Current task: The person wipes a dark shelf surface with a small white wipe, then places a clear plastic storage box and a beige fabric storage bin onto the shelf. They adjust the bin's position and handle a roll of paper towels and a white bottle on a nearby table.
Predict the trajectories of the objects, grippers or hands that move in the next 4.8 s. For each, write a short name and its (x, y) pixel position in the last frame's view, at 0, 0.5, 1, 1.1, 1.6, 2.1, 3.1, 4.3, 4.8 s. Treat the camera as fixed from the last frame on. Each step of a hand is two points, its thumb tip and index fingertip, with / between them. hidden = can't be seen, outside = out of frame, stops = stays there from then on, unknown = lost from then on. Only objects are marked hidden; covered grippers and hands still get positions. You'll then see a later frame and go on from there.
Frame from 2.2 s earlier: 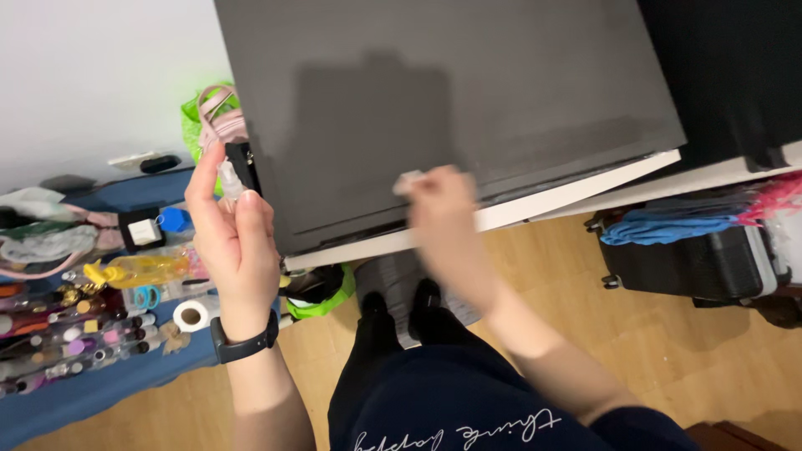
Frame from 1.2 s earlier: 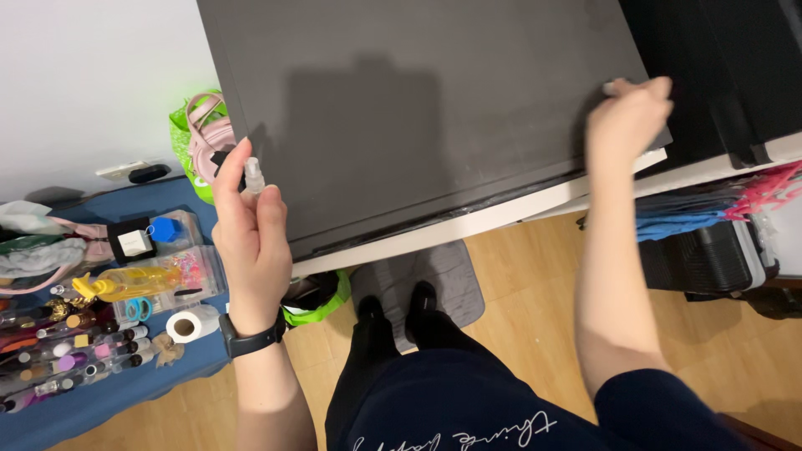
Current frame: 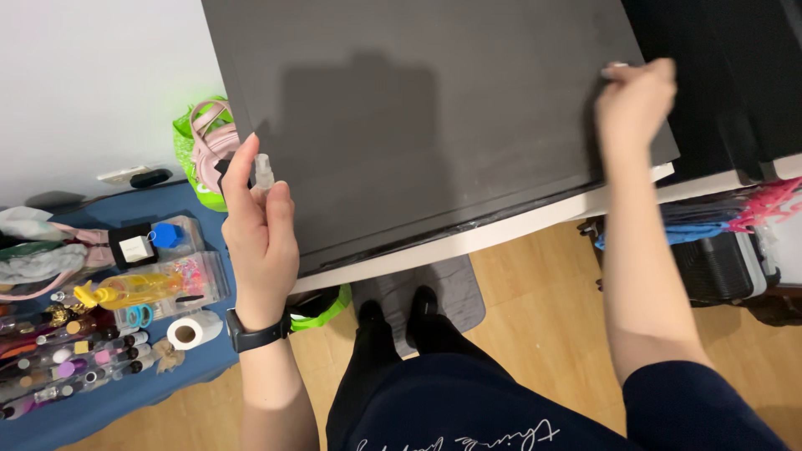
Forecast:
small white wipe: (615, 69) (474, 67) (283, 112) (307, 102) (579, 28) (581, 23) (410, 14) (298, 25) (240, 6)
small clear spray bottle: (263, 175) (253, 177) (251, 178) (254, 176) (254, 175) (263, 154) (254, 141) (243, 125) (231, 138)
left hand: (277, 190)/(248, 141) (268, 191)/(236, 143) (265, 191)/(232, 145) (267, 190)/(235, 145) (267, 190)/(236, 143) (277, 170)/(247, 124) (269, 154)/(239, 109) (260, 138)/(227, 92) (248, 150)/(220, 107)
right hand: (620, 82)/(614, 72) (479, 77)/(472, 74) (289, 122)/(281, 116) (315, 114)/(304, 110) (590, 30)/(586, 25) (590, 33)/(597, 24) (419, 24)/(406, 22) (310, 32)/(294, 30) outside/(248, 9)

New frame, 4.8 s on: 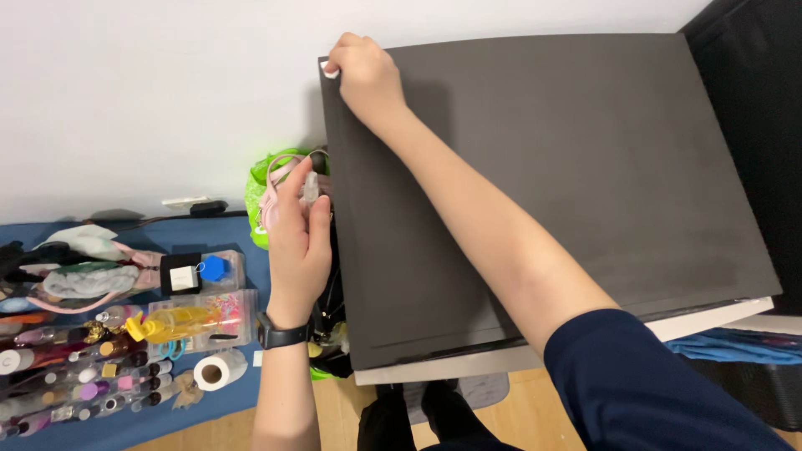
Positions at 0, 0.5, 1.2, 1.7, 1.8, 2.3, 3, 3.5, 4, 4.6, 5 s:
small white wipe: (328, 69) (464, 33) (638, 21) (680, 135) (693, 167) (739, 265) outside outside outside outside hidden
small clear spray bottle: (309, 190) (324, 182) (342, 194) (336, 198) (335, 203) (422, 267) outside outside outside outside outside
left hand: (322, 202)/(305, 162) (336, 198)/(321, 152) (351, 210)/(336, 162) (347, 217)/(333, 165) (347, 221)/(333, 170) (429, 283)/(433, 234) outside outside outside outside outside
right hand: (344, 64)/(335, 72) (474, 33)/(471, 38) (648, 25)/(644, 23) (696, 136)/(684, 136) (711, 173)/(697, 168) (760, 283)/(750, 269) outside outside outside outside outside

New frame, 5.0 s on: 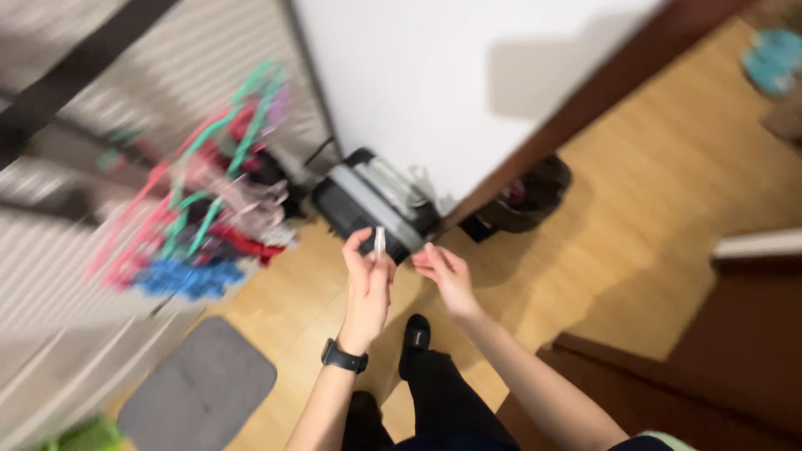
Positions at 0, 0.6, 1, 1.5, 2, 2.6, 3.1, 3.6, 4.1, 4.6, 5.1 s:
small clear spray bottle: (380, 246) (77, 400) outside hidden hidden outside outside outside hidden hidden hidden
left hand: (383, 260)/(367, 231) outside outside outside outside outside outside outside outside outside outside
right hand: (430, 245)/(418, 253) (71, 413)/(61, 411) outside outside outside outside outside outside outside outside outside

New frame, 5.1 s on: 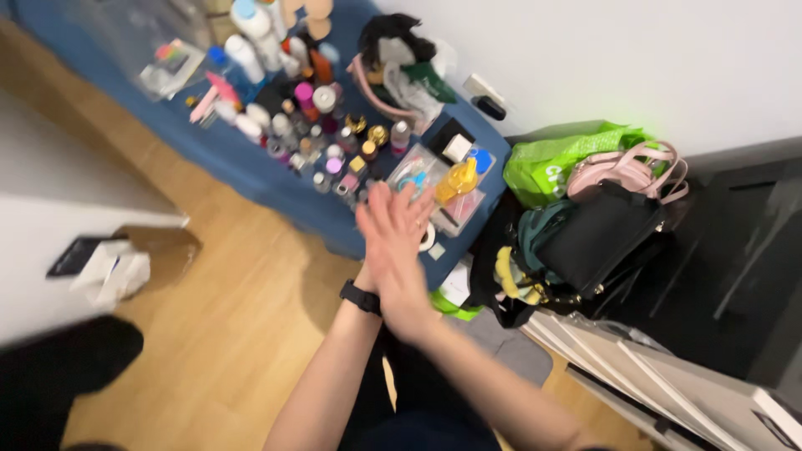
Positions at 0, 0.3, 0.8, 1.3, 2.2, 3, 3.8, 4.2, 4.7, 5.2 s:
clear plastic storage box: (144, 40) (144, 40) (144, 40) (144, 40) (144, 40) (138, 18) outside (145, 24) (137, 47) (107, 46)
beige fabric storage bin: (215, 15) (215, 15) (215, 15) (215, 15) (215, 15) outside (263, 14) stops
left hand: (391, 195)/(409, 174) (376, 222)/(368, 182) (276, 251)/(254, 206) (198, 184)/(228, 157) (119, 58)/(109, 77) (130, 62)/(107, 82) (71, 16)/(30, 22) outside outside/(12, 4) outside
right hand: (379, 247)/(371, 208) (381, 217)/(360, 194) (266, 212)/(250, 188) (195, 174)/(176, 154) (271, 11)/outside outside (284, 15)/(304, 8) (257, 46)/(281, 62) (245, 69)/(274, 87) (251, 98)/(285, 113)

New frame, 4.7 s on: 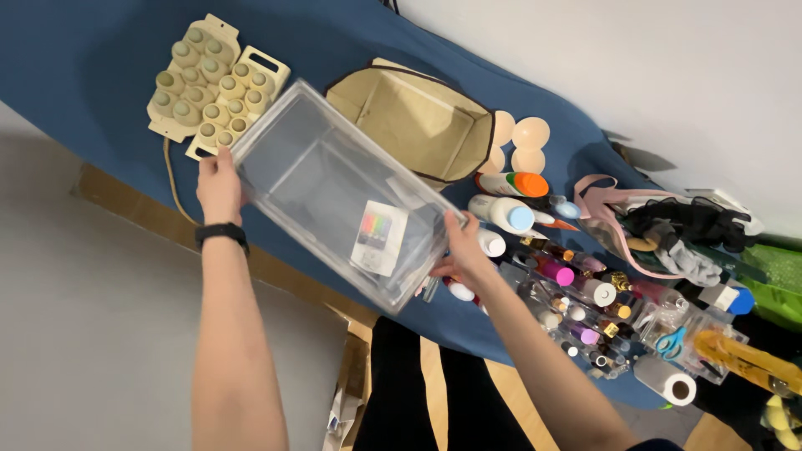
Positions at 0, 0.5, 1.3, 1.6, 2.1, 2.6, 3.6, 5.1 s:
clear plastic storage box: (345, 195) (357, 239) (589, 328) outside outside outside outside outside
left hand: (224, 144)/(229, 158) (190, 207)/(203, 206) (291, 418)/(321, 341) (755, 426)/(734, 358) outside outside outside outside
right hand: (451, 213)/(463, 213) (477, 263)/(490, 256) (764, 409)/(732, 362) outside outside outside outside outside

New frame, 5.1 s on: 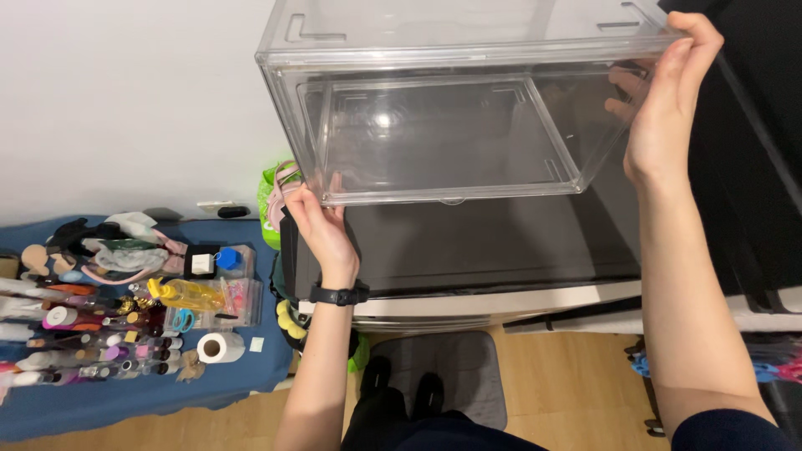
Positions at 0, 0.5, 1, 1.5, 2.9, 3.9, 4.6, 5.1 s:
clear plastic storage box: (457, 94) (451, 94) (448, 96) (449, 104) (453, 119) (464, 117) (444, 120) (442, 121)
left hand: (304, 189)/(309, 183) (306, 179)/(311, 183) (308, 183)/(312, 184) (312, 189)/(311, 187) (316, 199)/(317, 187) (325, 200)/(321, 185) (310, 199)/(313, 188) (305, 198)/(311, 190)
right hand: (684, 53)/(671, 29) (665, 60)/(661, 36) (651, 81)/(649, 53) (644, 115)/(645, 92) (557, 176)/(561, 162) (563, 172)/(568, 169) (541, 176)/(564, 166) (533, 181)/(557, 168)

